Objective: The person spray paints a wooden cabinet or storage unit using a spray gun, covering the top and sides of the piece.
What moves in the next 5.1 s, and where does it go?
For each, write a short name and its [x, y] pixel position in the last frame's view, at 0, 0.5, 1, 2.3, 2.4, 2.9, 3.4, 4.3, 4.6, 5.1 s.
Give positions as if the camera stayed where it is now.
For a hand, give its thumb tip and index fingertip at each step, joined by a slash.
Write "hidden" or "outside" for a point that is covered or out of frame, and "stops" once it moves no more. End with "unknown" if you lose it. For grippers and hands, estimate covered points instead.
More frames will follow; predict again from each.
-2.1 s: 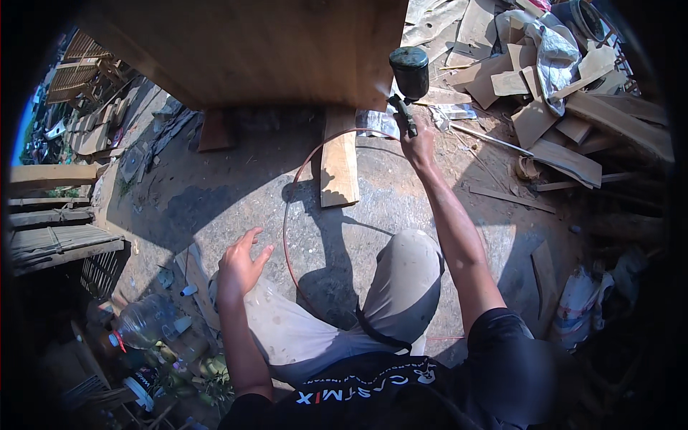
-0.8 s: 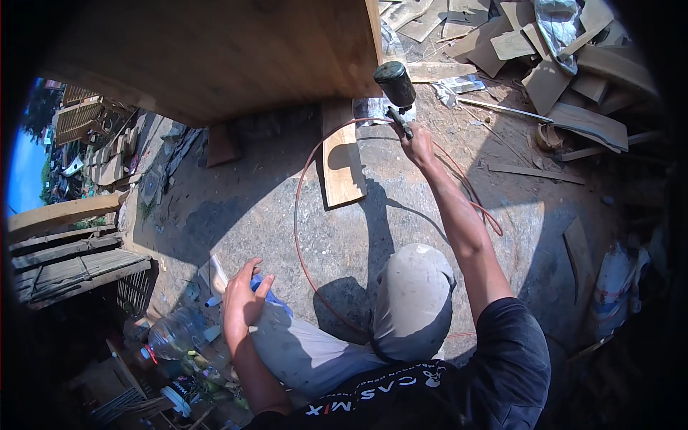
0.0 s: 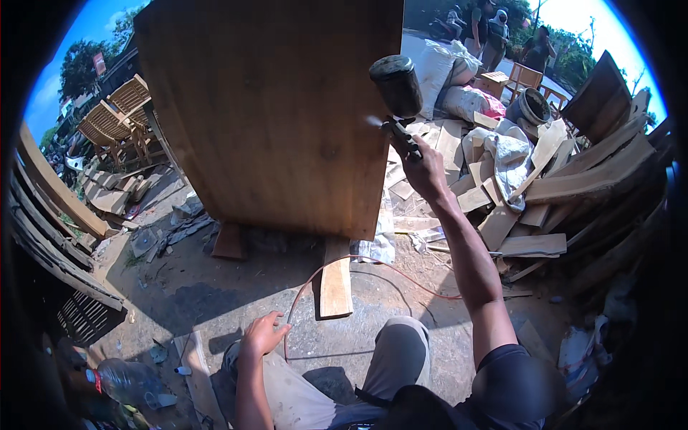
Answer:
spray gun with dark paint cup: [399, 107] outside hidden [380, 211] [376, 219] [366, 231] [376, 155] outside outside outside
left hand: [290, 328]/[279, 315] [290, 321]/[281, 310] [288, 320]/[280, 310] [282, 338]/[273, 325] [282, 341]/[272, 327] [282, 345]/[273, 331] [285, 334]/[276, 324] [285, 323]/[276, 312] stops
right hand: [398, 143]/[407, 146] outside outside [374, 236]/[382, 237] [371, 243]/[379, 243] [365, 254]/[371, 253] [373, 189]/[384, 195] outside outside outside

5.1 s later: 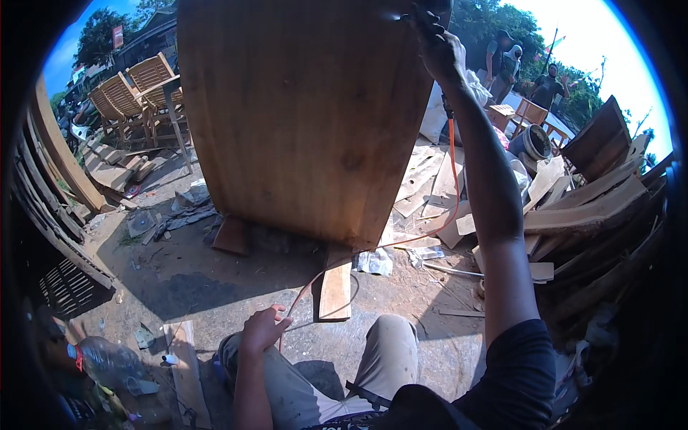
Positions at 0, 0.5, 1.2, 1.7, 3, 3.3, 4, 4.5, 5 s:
spray gun with dark paint cup: [428, 15] [399, 127] [363, 224] [346, 240] outside outside [366, 73] [346, 197] [335, 242]
left hand: [290, 322]/[280, 312] [287, 327]/[278, 315] [285, 339]/[274, 326] [285, 343]/[275, 329] [244, 411]/[228, 388] [245, 422]/[234, 400] outside/[217, 403] outside/[206, 410] [195, 423]/[186, 397]
right hand: [410, 26]/[410, 13] [389, 157]/[395, 161] [358, 247]/[366, 249] [352, 263]/[356, 261] outside outside [343, 98]/[353, 104] [331, 223]/[337, 221] [324, 267]/[329, 260]

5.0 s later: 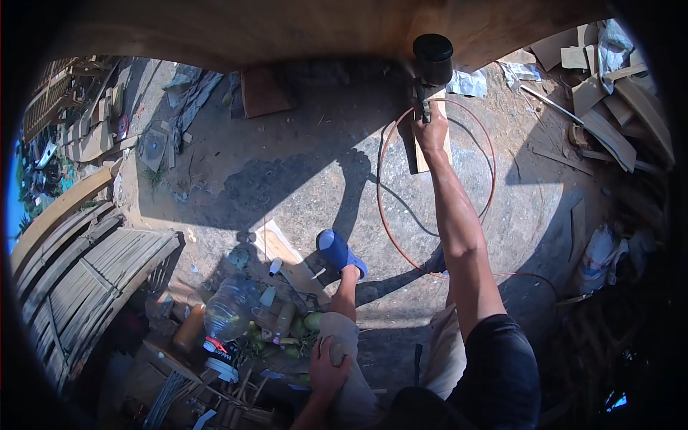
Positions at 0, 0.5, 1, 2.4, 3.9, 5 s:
spray gun with dark paint cup: [429, 74] [425, 66] outside hidden [414, 56] [419, 4]
left hand: [349, 358]/[330, 338] [348, 355]/[330, 336] [356, 341]/[340, 321] [363, 309]/[346, 296] [354, 353]/[337, 335] [358, 349]/[342, 330]
right hand: [420, 113]/[425, 102] [418, 114]/[426, 107] [487, 48]/[506, 68] unknown

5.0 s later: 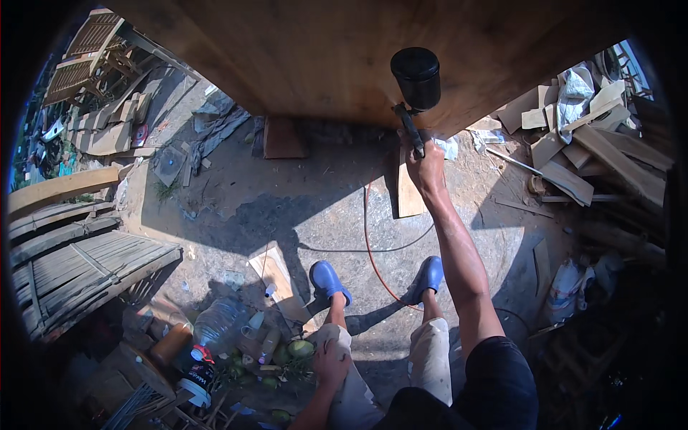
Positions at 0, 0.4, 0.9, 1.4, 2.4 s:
spray gun with dark paint cup: [414, 97] [471, 19] hidden hidden hidden
left hand: [347, 357]/[333, 340] [351, 347]/[335, 330] [352, 337]/[334, 319] [325, 301]/[304, 288] unknown
right hand: [404, 137]/[413, 140] [451, 75]/[462, 82] unknown

